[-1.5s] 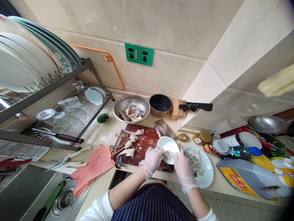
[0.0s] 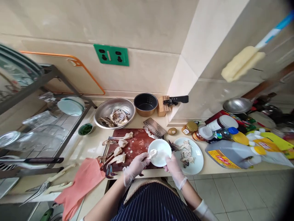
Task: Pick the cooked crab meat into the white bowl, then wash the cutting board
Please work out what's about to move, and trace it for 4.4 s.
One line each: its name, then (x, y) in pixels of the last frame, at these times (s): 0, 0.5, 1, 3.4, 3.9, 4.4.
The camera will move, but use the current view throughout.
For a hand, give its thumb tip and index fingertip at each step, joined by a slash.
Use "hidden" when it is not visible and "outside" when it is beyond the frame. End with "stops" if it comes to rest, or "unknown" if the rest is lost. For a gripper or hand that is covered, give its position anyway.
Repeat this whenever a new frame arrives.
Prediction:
small white bowl: (159, 153) (152, 155) (152, 155) (152, 155) (152, 154) (154, 153)
crab claw piece: (151, 155) (179, 154) (185, 154) (188, 161) stops
left hand: (152, 161)/(151, 161) (178, 157)/(178, 158) (192, 161)/(193, 160) (157, 157)/(154, 159) unknown
right hand: (167, 157)/(165, 154) (178, 165)/(173, 166) (206, 180)/(199, 180) (163, 160)/(162, 149) (162, 158)/(162, 147) (163, 156)/(163, 146)

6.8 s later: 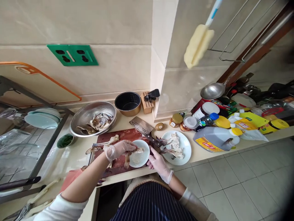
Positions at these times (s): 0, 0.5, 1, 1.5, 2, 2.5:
crab claw piece: (137, 150) (156, 149) (174, 148) stops
right hand: (149, 155)/(149, 147) (186, 168)/(181, 166) (180, 170)/(176, 169) (144, 177)/(144, 176) (146, 164)/(149, 163) (145, 157)/(147, 155)

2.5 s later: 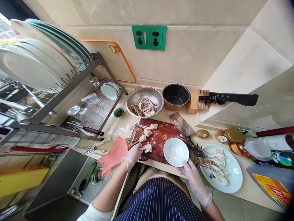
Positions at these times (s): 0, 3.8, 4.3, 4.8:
crab claw with dark pincer: (146, 148) hidden (166, 150) (167, 150)
right hand: (182, 159)/(181, 156) (180, 156)/(180, 144) (182, 155)/(179, 146) (182, 155)/(179, 149)

